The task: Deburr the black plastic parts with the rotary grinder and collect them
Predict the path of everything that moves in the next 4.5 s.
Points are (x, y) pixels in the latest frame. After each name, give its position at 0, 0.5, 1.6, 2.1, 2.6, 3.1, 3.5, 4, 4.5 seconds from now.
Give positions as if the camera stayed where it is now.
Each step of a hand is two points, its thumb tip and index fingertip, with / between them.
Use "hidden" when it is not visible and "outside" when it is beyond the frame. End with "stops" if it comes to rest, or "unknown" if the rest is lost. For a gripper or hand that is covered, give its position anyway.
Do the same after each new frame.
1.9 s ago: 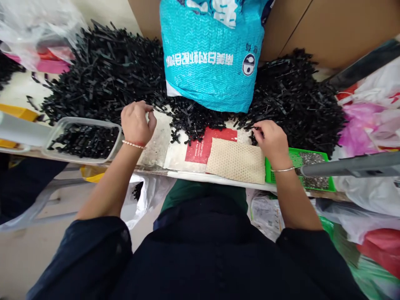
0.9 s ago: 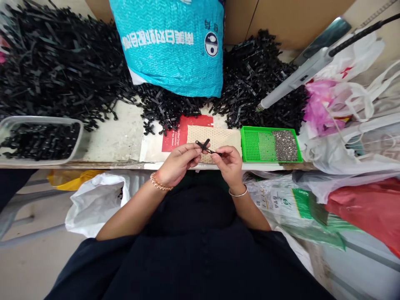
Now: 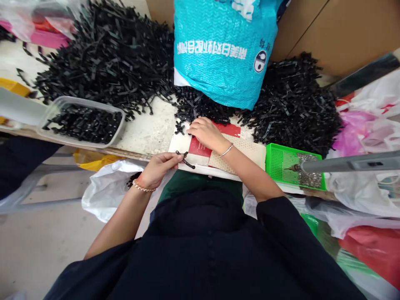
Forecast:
black plastic part assembly: (185, 159) (209, 156) (229, 161) (228, 164) (227, 162) (227, 159) stops
left hand: (187, 157)/(184, 161) (209, 155)/(206, 159) (236, 173)/(230, 175) (234, 171)/(227, 173) (234, 166)/(225, 168) (235, 165)/(225, 167) (236, 163)/(225, 166) (233, 163)/(223, 164) (231, 162)/(221, 164)
right hand: (192, 132)/(185, 135) (211, 156)/(208, 146) (230, 158)/(229, 147) (231, 156)/(228, 148) (230, 158)/(228, 147) (229, 154)/(228, 146) (229, 154)/(228, 146) (229, 152)/(227, 146) (227, 151)/(225, 146)

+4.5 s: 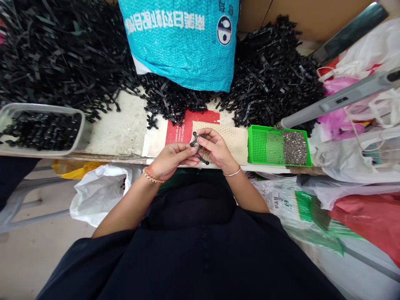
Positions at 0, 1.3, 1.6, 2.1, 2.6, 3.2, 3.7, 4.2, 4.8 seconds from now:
black plastic part assembly: (198, 147) (193, 145) (192, 144) (187, 144) (204, 145) (239, 141) stops
grey corded rotary tool: (334, 102) (334, 102) (334, 102) (334, 102) (334, 102) (325, 107) (317, 123) (312, 122) (307, 122)
left hand: (202, 150)/(196, 154) (197, 147)/(194, 150) (196, 146)/(191, 149) (197, 145)/(185, 135) (207, 140)/(202, 143) (246, 140)/(237, 138) (246, 144)/(235, 140) stops
right hand: (197, 139)/(199, 134) (194, 137)/(195, 131) (192, 137)/(192, 130) (195, 145)/(194, 138) (211, 153)/(214, 136) (296, 110)/(303, 98) (299, 117)/(292, 116) (297, 118)/(288, 113) (293, 118)/(286, 116)

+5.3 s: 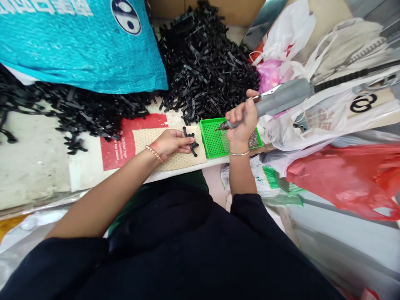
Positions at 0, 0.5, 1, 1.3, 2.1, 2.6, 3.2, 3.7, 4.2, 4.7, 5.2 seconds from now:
grey corded rotary tool: (270, 103) (234, 97) (231, 99) (226, 99) (237, 91) (237, 91) (237, 91) (237, 91) (237, 91) (247, 94) (248, 110)
left hand: (199, 142)/(189, 142) (199, 142)/(188, 142) (200, 142)/(189, 142) (199, 142)/(187, 143) (195, 138)/(188, 137) (197, 140)/(189, 135) (198, 141)/(189, 143) (196, 138)/(188, 139) (194, 136)/(191, 137) (191, 136)/(189, 138) (190, 138)/(188, 139)
right hand: (249, 97)/(242, 94) (212, 90)/(204, 93) (207, 94)/(202, 96) (196, 98)/(196, 100) (188, 162)/(192, 145) (177, 192)/(173, 188) unknown

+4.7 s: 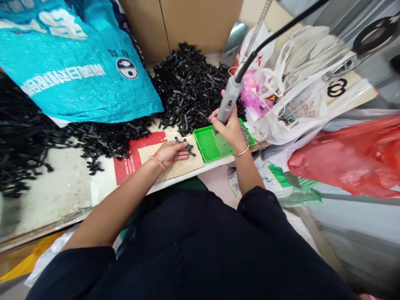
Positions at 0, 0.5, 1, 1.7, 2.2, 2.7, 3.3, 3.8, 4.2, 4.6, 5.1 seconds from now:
grey corded rotary tool: (228, 101) (234, 114) (231, 115) (247, 113) (223, 118) (222, 119) stops
right hand: (210, 117)/(218, 99) (219, 114)/(217, 115) (216, 115)/(215, 116) (224, 110)/(222, 109) (195, 118)/(194, 118) (193, 119)/(193, 118) (190, 124)/(194, 123) stops

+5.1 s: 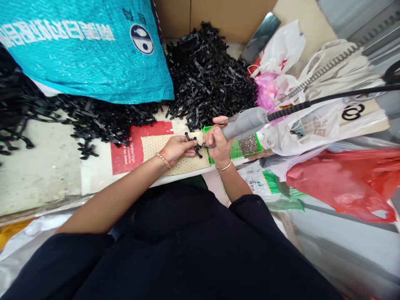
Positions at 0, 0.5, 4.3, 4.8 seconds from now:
grey corded rotary tool: (238, 125) (233, 126) hidden (226, 84)
left hand: (199, 143)/(194, 145) (200, 143)/(193, 145) (199, 150)/(196, 146) (198, 151)/(197, 146)

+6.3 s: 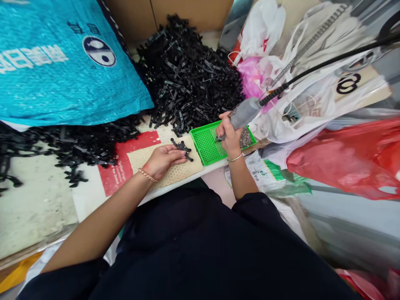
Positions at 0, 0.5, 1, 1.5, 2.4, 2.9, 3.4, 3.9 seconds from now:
grey corded rotary tool: (240, 116) (239, 116) (238, 116) (241, 117) (211, 116) (211, 116) (212, 117) (209, 120)
right hand: (225, 117)/(222, 118) (223, 117)/(220, 118) (222, 117)/(219, 118) (226, 115)/(223, 116) (192, 113)/(189, 118) (189, 116)/(189, 120) (190, 119)/(189, 121) (185, 123)/(187, 124)

